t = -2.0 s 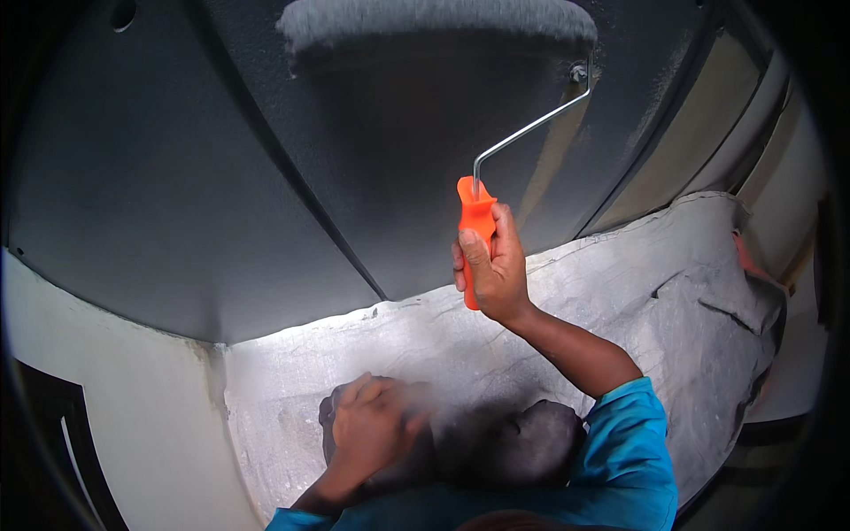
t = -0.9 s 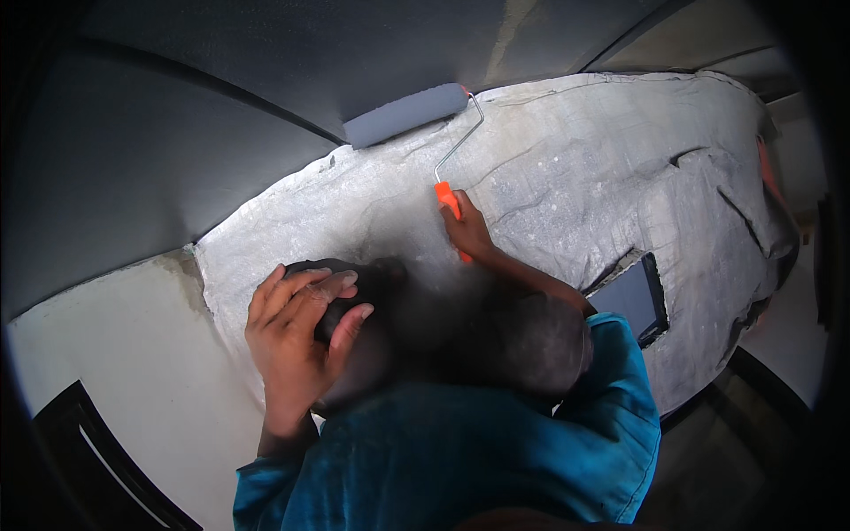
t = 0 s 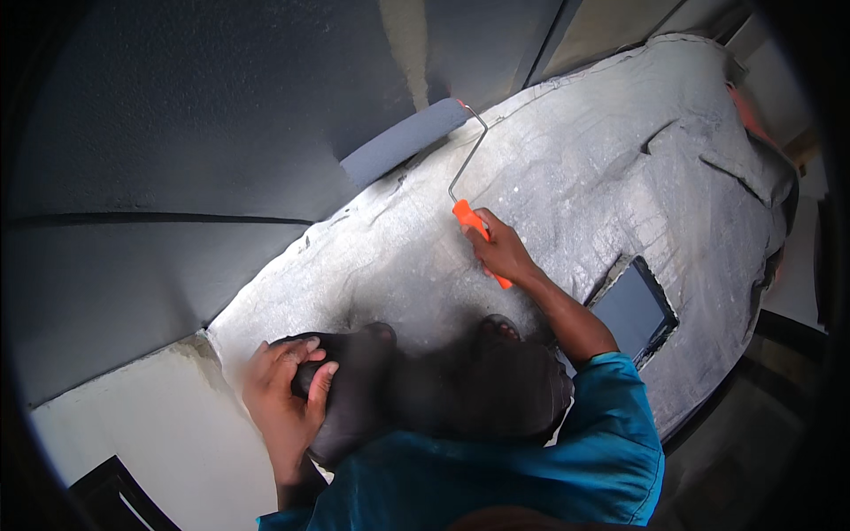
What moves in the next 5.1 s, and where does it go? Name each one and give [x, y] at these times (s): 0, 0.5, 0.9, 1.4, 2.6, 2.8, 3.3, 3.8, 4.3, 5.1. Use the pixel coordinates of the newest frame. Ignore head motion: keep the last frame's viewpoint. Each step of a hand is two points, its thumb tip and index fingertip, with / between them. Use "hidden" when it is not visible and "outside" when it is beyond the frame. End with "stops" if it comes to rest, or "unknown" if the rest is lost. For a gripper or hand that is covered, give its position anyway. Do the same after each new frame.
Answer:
paint roller with orange handle: [464, 211] [476, 145] [470, 136] [469, 142] [451, 220] [453, 219] [451, 211] [453, 186] [454, 137] [519, 187]
left hand: [332, 365]/[313, 347] [343, 346]/[324, 333] [340, 349]/[319, 334] [341, 348]/[322, 334] [335, 370]/[314, 350] [331, 370]/[311, 349] [333, 370]/[312, 353] [343, 361]/[321, 347] [340, 361]/[319, 348] [344, 352]/[322, 329]
right hand: [464, 229]/[468, 226] [479, 182]/[475, 156] [469, 173]/[463, 146] [462, 181]/[459, 154] [452, 236]/[458, 235] [451, 235]/[460, 237] [452, 231]/[458, 229] [454, 221]/[455, 201] [452, 176]/[451, 149] [519, 205]/[517, 205]

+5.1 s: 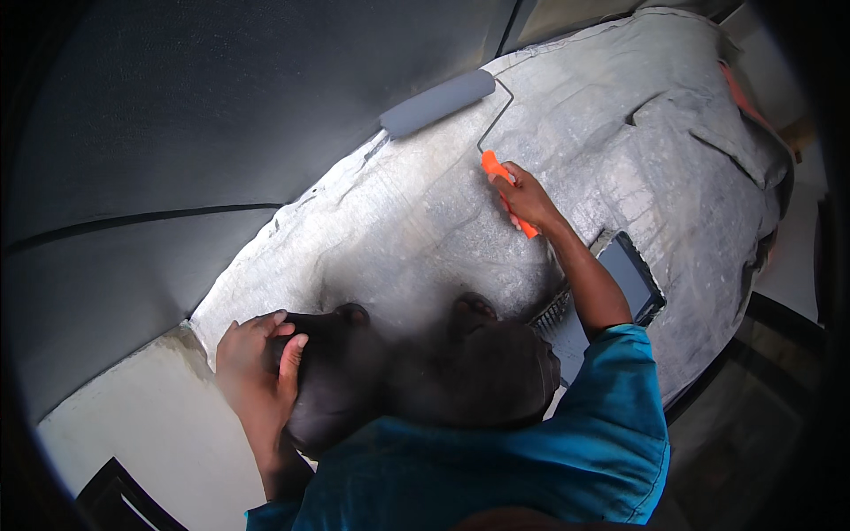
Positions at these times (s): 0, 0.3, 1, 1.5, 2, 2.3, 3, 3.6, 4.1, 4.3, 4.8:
paint roller with orange handle: [490, 161] [497, 136] [517, 123] [576, 52] [603, 17] [549, 99] [523, 124] [519, 134] [500, 131] [522, 113] [520, 136]
left hand: [301, 340]/[277, 318] [301, 326]/[280, 308] [299, 319]/[278, 301] [310, 306]/[290, 287] [307, 304]/[287, 286] [298, 305]/[278, 287] [300, 305]/[283, 300] [296, 312]/[276, 296] [299, 324]/[276, 306] [308, 317]/[282, 296] [307, 327]/[282, 305]
right hand: [490, 179]/[489, 179] [501, 152]/[501, 152] [521, 143]/[518, 140] [588, 77]/[569, 68] [615, 37]/[584, 30] [555, 119]/[546, 113] [528, 139]/[530, 150] [520, 150]/[519, 145] [501, 149]/[502, 150] [530, 139]/[521, 132] [522, 155]/[520, 155]

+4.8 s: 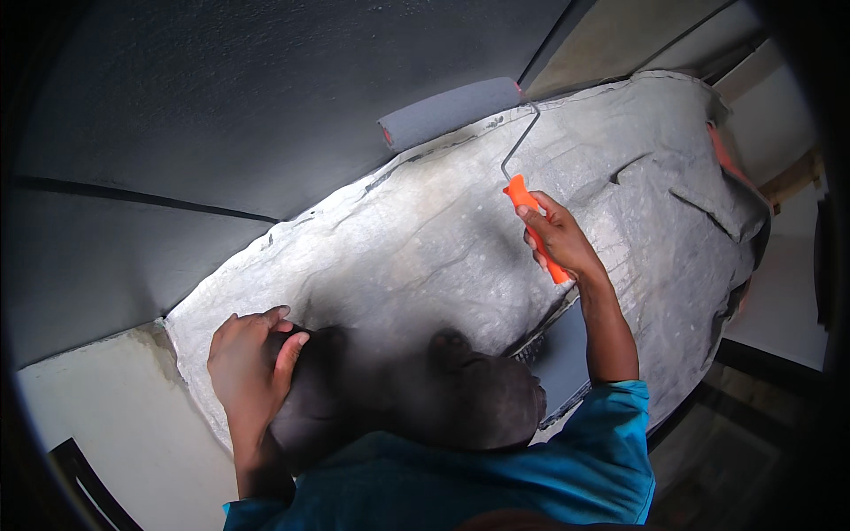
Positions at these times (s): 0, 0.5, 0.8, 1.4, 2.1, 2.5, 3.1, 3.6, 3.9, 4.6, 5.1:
paint roller with orange handle: [517, 187] [528, 162] [593, 110] [657, 8] [638, 37] hidden [625, 95] outside hidden outside [475, 61]
left hand: [304, 338]/[282, 314] [304, 331]/[284, 311] [305, 322]/[288, 302] [304, 316]/[286, 298] [301, 313]/[285, 293] [303, 313]/[286, 293] [302, 313]/[285, 296] [307, 308]/[291, 289] [309, 305]/[293, 287] [307, 308]/[291, 290] [308, 315]/[295, 294]
right hand: [517, 204]/[514, 204] [529, 188]/[520, 184] [602, 140]/[575, 127] [672, 32]/[632, 28] [658, 53]/[619, 56] unknown

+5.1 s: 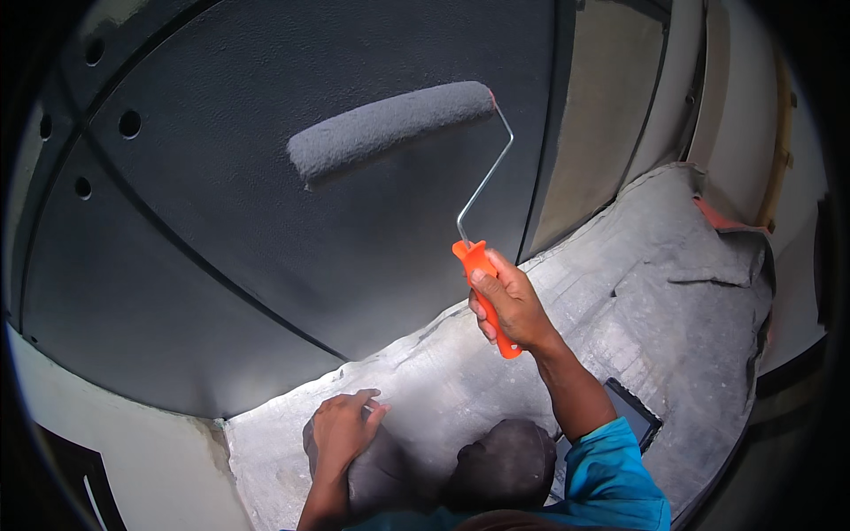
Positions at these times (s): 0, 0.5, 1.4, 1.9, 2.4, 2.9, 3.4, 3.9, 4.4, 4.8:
paint roller with orange handle: [471, 255] [441, 96] [537, 259] [533, 211] [537, 199] [518, 280] [503, 362] [398, 320] [363, 276] [375, 309]
left hand: [384, 408]/[374, 396] [381, 415]/[371, 402] [376, 416]/[364, 403] [377, 410]/[365, 398] [377, 412]/[365, 399] [376, 414]/[365, 400] [376, 425]/[366, 411] [354, 431]/[343, 418] stops
right hand: [473, 266]/[466, 275] [443, 115]/[433, 146] [539, 257]/[532, 272] [528, 215]/[524, 231] [531, 201]/[527, 216] [512, 281]/[508, 288] [488, 380]/[492, 372] [394, 330]/[393, 339] [368, 277]/[362, 308] [384, 303]/[369, 334]

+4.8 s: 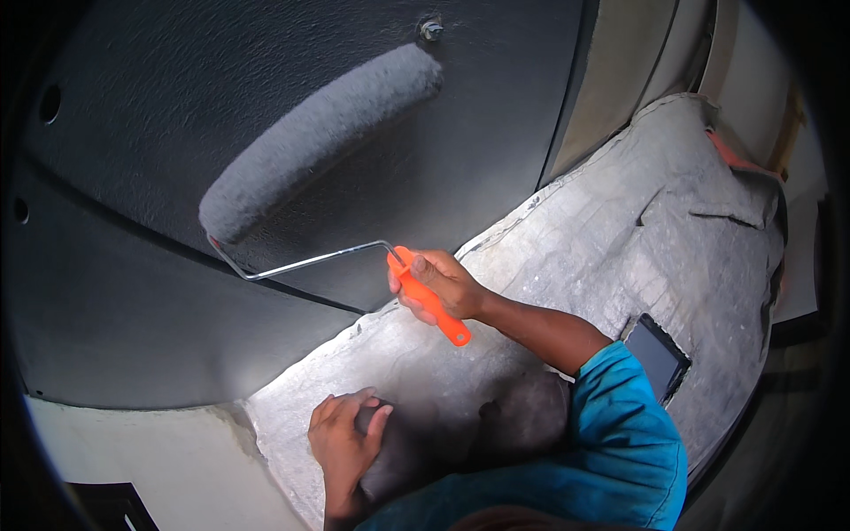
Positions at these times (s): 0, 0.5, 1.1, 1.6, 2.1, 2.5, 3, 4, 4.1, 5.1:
paint roller with orange handle: [401, 260] [404, 262] [395, 254] [460, 210] [454, 202] [457, 203] [472, 72] [450, 317] [448, 313] [136, 115]
left hand: [385, 410]/[371, 394] [385, 410]/[368, 396] [386, 409]/[369, 394] [389, 401]/[373, 387] [391, 400]/[376, 387] [393, 401]/[377, 389] [398, 396]/[384, 381] [403, 417]/[390, 406] [403, 423]/[390, 412] outside
right hand: [414, 251]/[397, 290] [415, 250]/[394, 293] [411, 239]/[386, 285] [486, 184]/[446, 242] [481, 170]/[437, 232] [485, 166]/[439, 227] [532, 47]/[448, 114] [443, 333]/[454, 320] [440, 330]/[450, 319] [72, 166]/[179, 144]

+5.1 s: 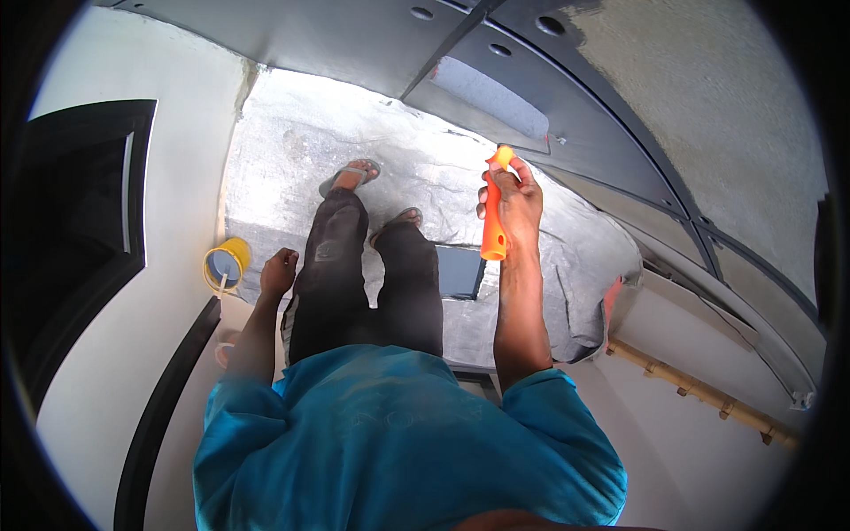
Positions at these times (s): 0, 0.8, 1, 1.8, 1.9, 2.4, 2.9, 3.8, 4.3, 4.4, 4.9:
paint roller with orange handle: [501, 159] [485, 259] [494, 287] [399, 325] [394, 343] [401, 403] [463, 412] [568, 393] [603, 376] [607, 369] [619, 347]
left hand: [296, 253]/[293, 255] [277, 272]/[273, 273] [268, 256]/[260, 259] [232, 195]/[228, 190] [244, 184]/[239, 180] [351, 178]/[331, 170] [644, 225]/[644, 221] [649, 340]/[654, 345] [583, 352]/[592, 331] [577, 358]/[584, 333] [567, 349]/[562, 344]
right hand: [491, 163]/[496, 156] [470, 271]/[478, 253] [480, 296]/[492, 279] [377, 334]/[385, 332] [373, 348]/[381, 347] [388, 395]/[389, 398] [456, 405]/[453, 406] [564, 389]/[562, 389] [600, 380]/[595, 377] [606, 374]/[600, 370] [617, 354]/[612, 353]

